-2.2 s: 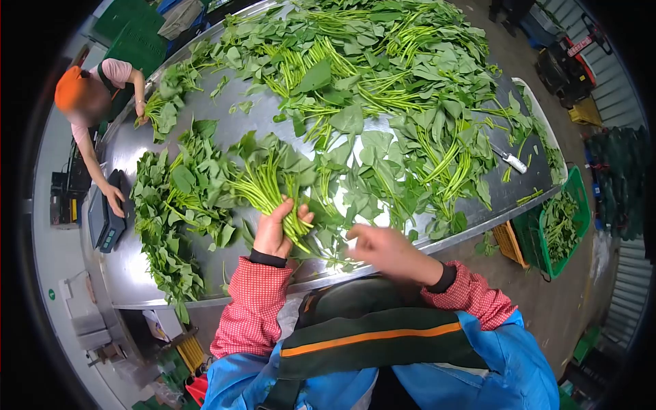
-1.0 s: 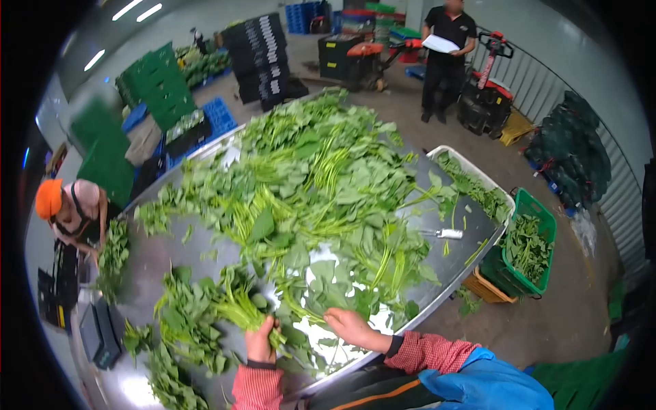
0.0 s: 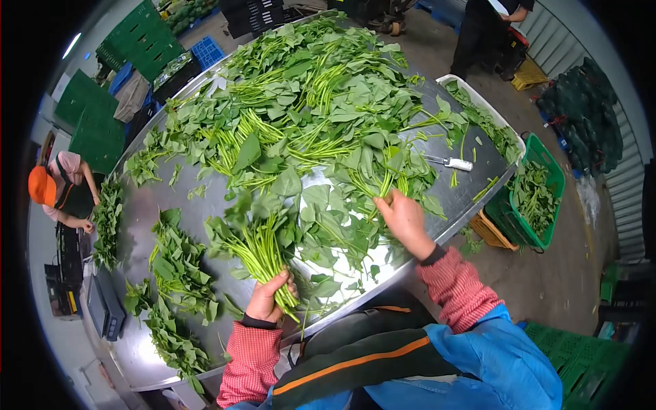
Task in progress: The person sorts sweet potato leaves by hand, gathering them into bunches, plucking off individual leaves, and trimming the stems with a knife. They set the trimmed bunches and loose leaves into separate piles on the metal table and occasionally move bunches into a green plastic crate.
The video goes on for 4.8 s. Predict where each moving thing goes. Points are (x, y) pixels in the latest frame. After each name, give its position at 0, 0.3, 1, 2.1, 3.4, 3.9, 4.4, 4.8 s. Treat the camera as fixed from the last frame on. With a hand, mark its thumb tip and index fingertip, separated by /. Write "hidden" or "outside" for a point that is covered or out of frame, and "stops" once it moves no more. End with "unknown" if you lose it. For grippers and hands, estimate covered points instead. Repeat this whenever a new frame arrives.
bunch of sweet potato leaves: (256, 246) (274, 217) (272, 222) (283, 226) (288, 214) (278, 211) (277, 226) (280, 214)
left hand: (284, 273)/(286, 270) (319, 251)/(316, 242) (308, 244)/(303, 233) (322, 242)/(324, 240) (334, 246)/(331, 234) (316, 241)/(315, 237) (316, 246)/(315, 237) (322, 232)/(316, 225)
right hand: (378, 202)/(390, 206) (355, 211)/(364, 214) (394, 209)/(405, 209) (340, 276)/(346, 273) (386, 198)/(391, 204) (353, 236)/(357, 232) (400, 197)/(407, 193) (349, 245)/(356, 241)

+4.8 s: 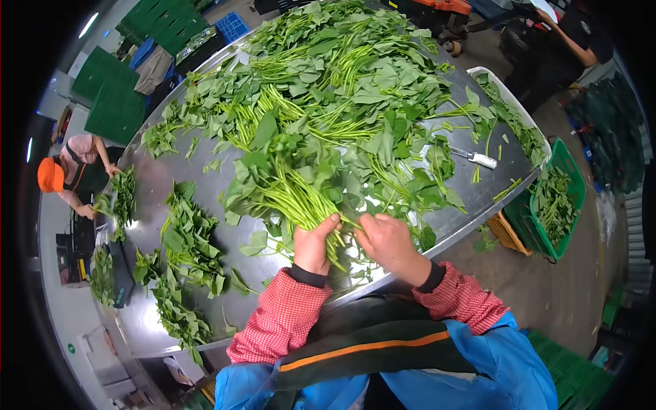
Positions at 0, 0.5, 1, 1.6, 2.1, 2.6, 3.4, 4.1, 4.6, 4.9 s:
bunch of sweet potato leaves: (292, 195) (254, 195) (298, 213) (289, 196) (273, 183) (252, 201) (274, 201) (309, 208) (267, 202) (258, 213)
left hand: (335, 216)/(329, 209) (292, 209)/(289, 206) (329, 235)/(329, 228) (326, 225)/(326, 216) (317, 219)/(316, 209) (289, 212)/(285, 206) (308, 213)/(307, 207) (338, 240)/(341, 231) (297, 227)/(298, 217) (289, 232)/(291, 222)
right hand: (360, 232)/(368, 230) (373, 240)/(378, 223) (335, 251)/(341, 248) (401, 173)/(407, 174) (365, 201)/(367, 191) (375, 229)/(390, 229) (337, 234)/(342, 233) (457, 183)/(465, 184) (431, 189)/(432, 194) (422, 201)/(421, 199)

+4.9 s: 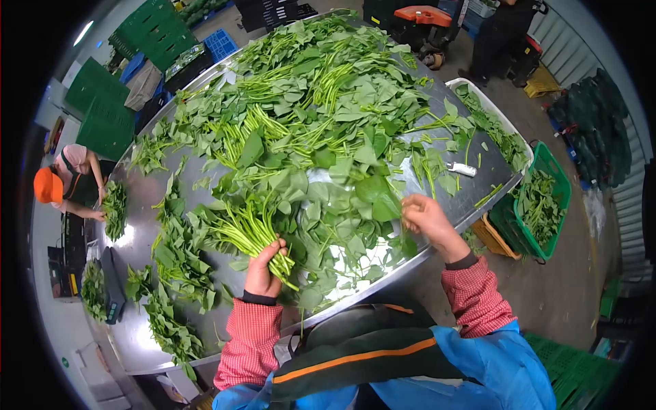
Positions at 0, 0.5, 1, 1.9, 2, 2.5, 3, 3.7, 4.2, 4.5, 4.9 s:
bunch of sweet potato leaves: (246, 228) (241, 223) (250, 248) (262, 269) (257, 265) (255, 257) (268, 251) (280, 265) (209, 267) (137, 212) (150, 235)
left hand: (275, 245)/(277, 236) (269, 245)/(270, 238) (275, 266)/(276, 259) (285, 300)/(288, 291) (281, 299)/(285, 291) (298, 294)/(297, 292) (302, 289)/(300, 287) (274, 321)/(283, 321) (189, 323)/(195, 318) (206, 323)/(212, 327) (220, 316)/(227, 320)
right hand: (402, 211)/(401, 210) (382, 200)/(388, 196) (316, 265)/(317, 266) (280, 298)/(293, 285) (275, 298)/(282, 285) (256, 260)/(247, 251) (275, 245)/(274, 241) (268, 291)/(231, 291) (182, 283)/(165, 281) (120, 232)/(105, 230) (138, 256)/(129, 240)

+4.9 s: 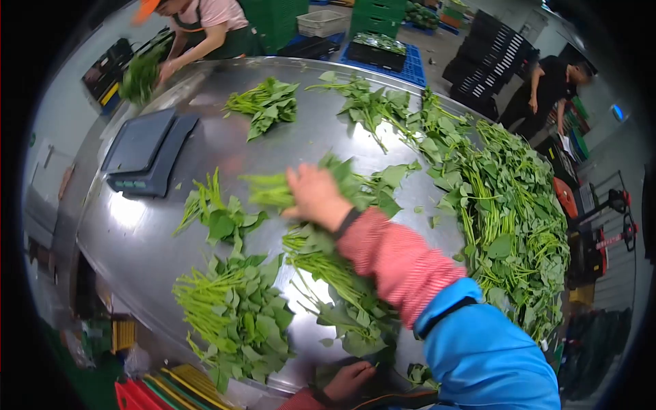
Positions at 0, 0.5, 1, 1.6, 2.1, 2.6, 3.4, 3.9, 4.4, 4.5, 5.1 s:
white-handled knife: (545, 342) (545, 342) (545, 342) (545, 342) (545, 342) (545, 342) (569, 354) (541, 344) (527, 346) stops
pile of loose leaf scraps: (547, 360) (547, 360) (547, 360) (547, 360) (547, 360) (531, 360) (569, 328) (573, 318) (573, 318) (573, 318) hidden
leafy sweet potato sprig: (387, 180) (392, 173) (394, 180) (353, 206) (470, 292) hidden hidden hidden hidden hidden hidden
left hand: (373, 370)/(372, 376) (375, 364)/(374, 371) (368, 363)/(370, 368) (372, 360)/(371, 369) (398, 378)/(391, 372) (455, 384)/(472, 351) (548, 340)/(561, 320) (540, 357)/(540, 350) (517, 357)/(516, 350) (512, 357)/(510, 349) (503, 343)/(502, 337)
right hand: (288, 205)/(296, 172) (343, 162)/(349, 156) (411, 165)/(402, 169) (389, 213)/(376, 203) (507, 301)/(503, 293) (535, 359)/(539, 356) (572, 365)/(570, 366) (554, 355)/(557, 351) (571, 290)/(574, 287) (567, 269)/(569, 266) (557, 242)/(557, 237)

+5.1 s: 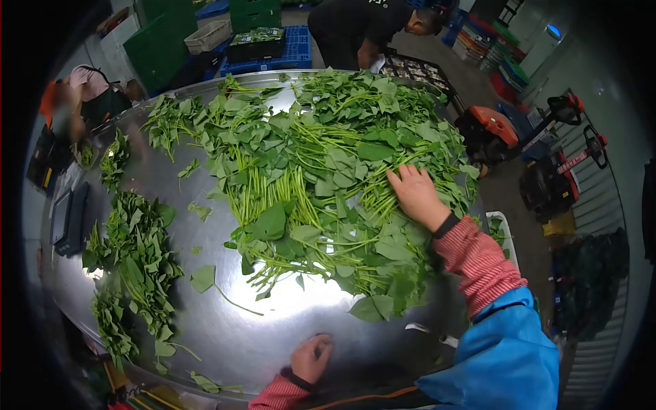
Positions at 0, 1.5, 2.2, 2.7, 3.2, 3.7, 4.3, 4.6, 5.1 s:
bunch of sweet potato leaves: (395, 176) (313, 147) (341, 132) (423, 212) (339, 290) (335, 293) (344, 314) (352, 320) (357, 295)
handful of sweet potato stems: hidden hidden hidden (378, 166) (378, 166) (375, 156) (507, 164) (522, 247) (416, 341)
left hand: (329, 347)/(326, 338) (325, 341)/(324, 334) (328, 207)/(323, 180) (386, 238)/(346, 169) (321, 265)/(336, 257) (332, 283)/(341, 277) (344, 305)/(350, 295) (371, 326)/(375, 310) (399, 343)/(395, 318)
right hand: (403, 186)/(399, 178) (324, 158)/(326, 129) (350, 125)/(354, 110) (411, 176)/(409, 150) (386, 190)/(385, 174) (378, 168)/(371, 160) (521, 143)/(521, 131) (530, 216)/(530, 202) (399, 341)/(415, 302)

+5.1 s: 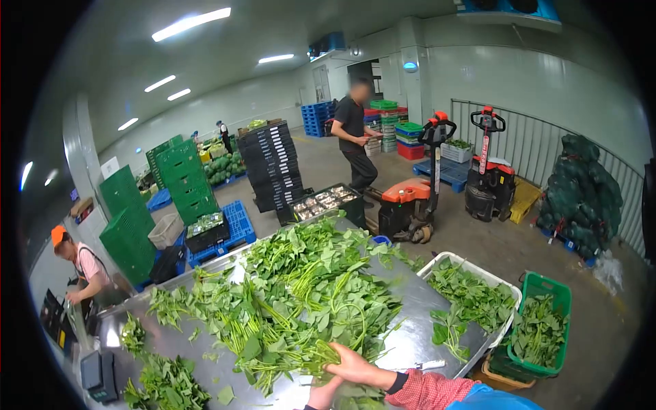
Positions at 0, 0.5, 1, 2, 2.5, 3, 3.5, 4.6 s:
white-handled knife: (422, 366) (422, 366) (422, 366) (422, 366) (412, 368) (401, 370) (400, 376) hidden
bunch of sweet potato leaves: (333, 371) (338, 388) (358, 387) (310, 388) (313, 388) (316, 388) (318, 388) (322, 394)
left hand: (340, 372)/(334, 361) (348, 382)/(343, 371) (360, 385)/(355, 375) (326, 395)/(321, 383) unknown
right hand: (324, 364)/(329, 343) (329, 394)/(331, 369) (345, 389)/(356, 361) (375, 372)/(381, 358) (417, 372)/(418, 368) (410, 379)/(414, 372) (401, 380)/(400, 372) (395, 382)/(393, 380)

